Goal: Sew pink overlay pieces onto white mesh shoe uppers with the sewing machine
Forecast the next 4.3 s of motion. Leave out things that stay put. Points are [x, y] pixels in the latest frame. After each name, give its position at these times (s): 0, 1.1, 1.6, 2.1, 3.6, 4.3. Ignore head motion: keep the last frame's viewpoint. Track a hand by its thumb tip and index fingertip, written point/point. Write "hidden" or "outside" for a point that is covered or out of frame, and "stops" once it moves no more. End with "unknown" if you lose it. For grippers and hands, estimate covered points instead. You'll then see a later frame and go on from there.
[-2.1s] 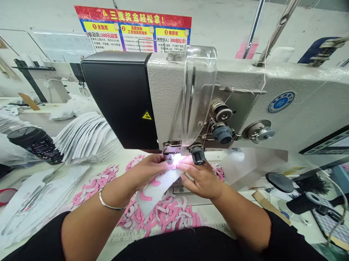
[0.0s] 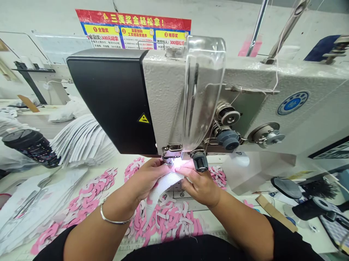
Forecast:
white mesh shoe upper: [165, 183] [164, 183] [163, 179] [174, 168] [178, 170] [181, 170]
left hand: [174, 167]/[172, 167] [173, 168]/[172, 169] [172, 166]/[171, 165] [165, 173]/[173, 170] [170, 177]/[175, 173] [174, 173]/[175, 172]
right hand: [184, 177]/[176, 172] [184, 177]/[175, 170] [181, 176]/[176, 170] [180, 179]/[176, 172] [184, 179]/[178, 172] [189, 176]/[183, 177]

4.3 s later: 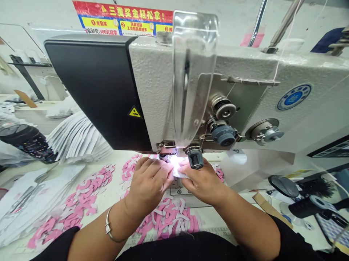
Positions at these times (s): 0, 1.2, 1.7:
left hand: [170, 170]/[171, 169] [164, 174]/[171, 167] [163, 171]/[167, 166]
right hand: [186, 173]/[179, 174] [178, 178]/[172, 174] [178, 174]/[171, 167]

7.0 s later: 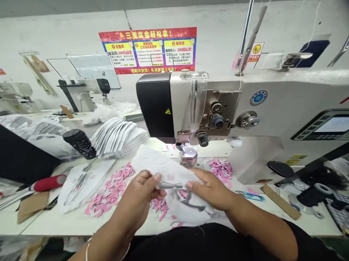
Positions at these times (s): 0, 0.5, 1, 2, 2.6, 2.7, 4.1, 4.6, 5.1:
white mesh shoe upper: [173, 186] [207, 169] [205, 166] [206, 166] [207, 157] [207, 157] [191, 157] stops
curved pink overlay piece: hidden hidden hidden [150, 181] [172, 159] [174, 158] [182, 160] stops
left hand: [164, 172]/[161, 174] [178, 155]/[174, 158] [172, 154]/[172, 159] [151, 183]/[149, 185] [174, 156]/[170, 157] [177, 153]/[173, 155] [182, 157]/[178, 160] [182, 156]/[178, 159] [184, 156]/[178, 154]
right hand: [187, 183]/[178, 172] [218, 144]/[208, 147] [233, 151]/[212, 151] [218, 189]/[210, 192] [188, 167]/[183, 161] [188, 164]/[183, 160] [190, 166]/[184, 166] stops

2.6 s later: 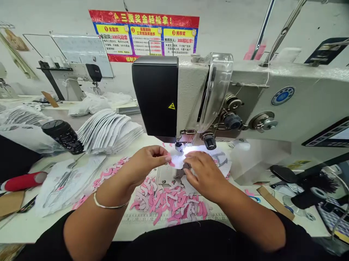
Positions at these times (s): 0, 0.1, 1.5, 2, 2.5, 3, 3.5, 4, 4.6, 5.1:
white mesh shoe upper: [208, 159] [208, 158] [190, 158] [189, 158] [188, 158] [187, 160] stops
curved pink overlay piece: [170, 161] [173, 159] [181, 162] [181, 161] [183, 161] [186, 158] [185, 157] stops
left hand: [173, 158]/[168, 159] [176, 155]/[171, 156] [181, 158]/[176, 161] [181, 157]/[176, 160] [183, 157]/[176, 155] [184, 155]/[181, 152] [185, 154]/[180, 152] [184, 155]/[181, 151] [186, 157]/[181, 152] [185, 157]/[181, 152]
right hand: [188, 169]/[183, 164] [187, 166]/[183, 162] [189, 168]/[183, 168] [190, 167]/[184, 168] [190, 167]/[184, 168] [194, 163]/[187, 165] stops

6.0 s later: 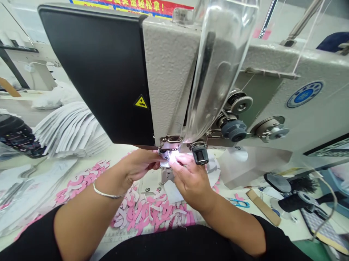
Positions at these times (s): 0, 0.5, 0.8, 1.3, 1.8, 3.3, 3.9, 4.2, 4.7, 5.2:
white mesh shoe upper: [188, 174] [190, 175] [189, 176] [188, 181] [187, 172] [186, 169] [184, 169] [182, 168] [179, 167] [178, 168]
curved pink overlay piece: hidden hidden hidden hidden hidden [166, 169] [171, 169] [171, 171] [172, 170] [172, 165]
left hand: [169, 159]/[165, 157] [169, 154]/[165, 152] [171, 154]/[167, 152] [168, 190]/[164, 195] [170, 162]/[164, 163] [166, 165]/[160, 167] [170, 165]/[163, 169] [170, 165]/[162, 169] [168, 164]/[162, 168] [172, 162]/[165, 158]
right hand: [177, 171]/[169, 163] [177, 173]/[170, 164] [177, 172]/[171, 163] [178, 169]/[174, 163] [190, 201]/[180, 200] [183, 182]/[182, 170] [184, 180]/[176, 174] [184, 179]/[173, 176] [185, 178]/[172, 174] [187, 176]/[175, 173]

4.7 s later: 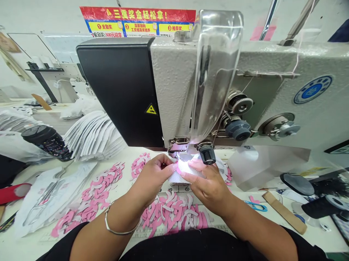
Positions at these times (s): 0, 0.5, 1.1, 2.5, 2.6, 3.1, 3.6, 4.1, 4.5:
white mesh shoe upper: [188, 167] [187, 168] [186, 168] [189, 167] [189, 168] [189, 166] [187, 165] [181, 162] [184, 182]
curved pink overlay piece: [181, 170] [182, 165] [182, 165] [181, 161] [181, 162] [182, 157] [179, 158] [172, 159] [174, 192]
left hand: [178, 164]/[172, 168] [181, 162]/[175, 159] [180, 162]/[173, 161] [178, 162]/[176, 161] [179, 162]/[177, 159] [175, 161]/[173, 163] [176, 160]/[173, 163] [173, 167]/[174, 160] [157, 149]/[161, 155]
right hand: [195, 178]/[181, 174] [196, 176]/[184, 173] [196, 175]/[184, 171] [194, 177]/[180, 168] [195, 177]/[180, 167] [187, 176]/[182, 164] [188, 175]/[184, 166] [196, 167]/[183, 166] [194, 187]/[187, 192]

